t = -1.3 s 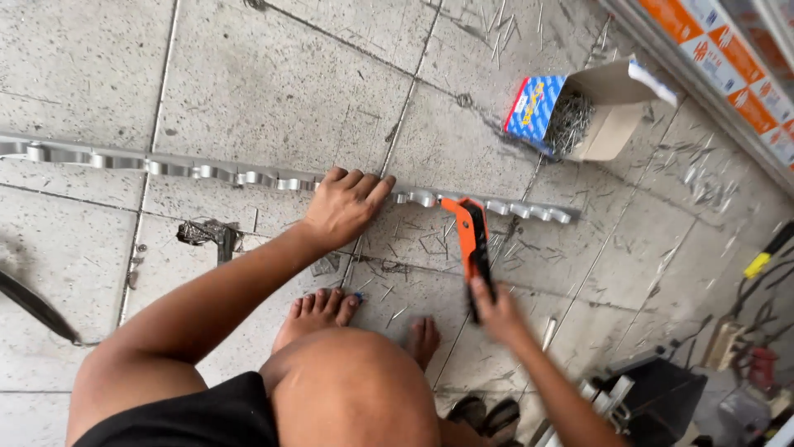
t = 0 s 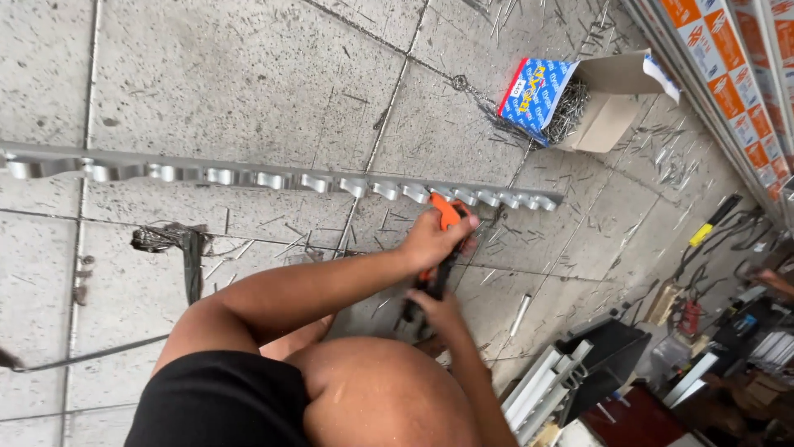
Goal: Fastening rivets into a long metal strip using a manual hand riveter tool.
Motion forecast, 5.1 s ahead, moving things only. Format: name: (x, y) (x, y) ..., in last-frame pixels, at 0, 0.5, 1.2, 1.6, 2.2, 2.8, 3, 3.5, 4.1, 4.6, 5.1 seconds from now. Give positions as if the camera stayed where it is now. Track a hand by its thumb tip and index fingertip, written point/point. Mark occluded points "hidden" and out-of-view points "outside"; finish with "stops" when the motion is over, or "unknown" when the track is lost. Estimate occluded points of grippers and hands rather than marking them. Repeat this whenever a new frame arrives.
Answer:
left hand: (474, 221)/(466, 237) (465, 217)/(457, 231) (461, 225)/(455, 238) (461, 214)/(454, 237) (460, 217)/(454, 233) (458, 216)/(449, 238) (456, 226)/(452, 237) (458, 219)/(454, 235) (455, 215)/(451, 232) (455, 214)/(453, 225) (457, 247)/(453, 236)
right hand: (402, 289)/(415, 286) (429, 320)/(429, 316) (435, 349)/(433, 322) (399, 296)/(408, 311) (399, 301)/(406, 309) (396, 301)/(397, 318) (428, 345)/(424, 330) (403, 314)/(408, 320) (405, 310)/(410, 317) (401, 299)/(408, 308) (434, 327)/(434, 324)

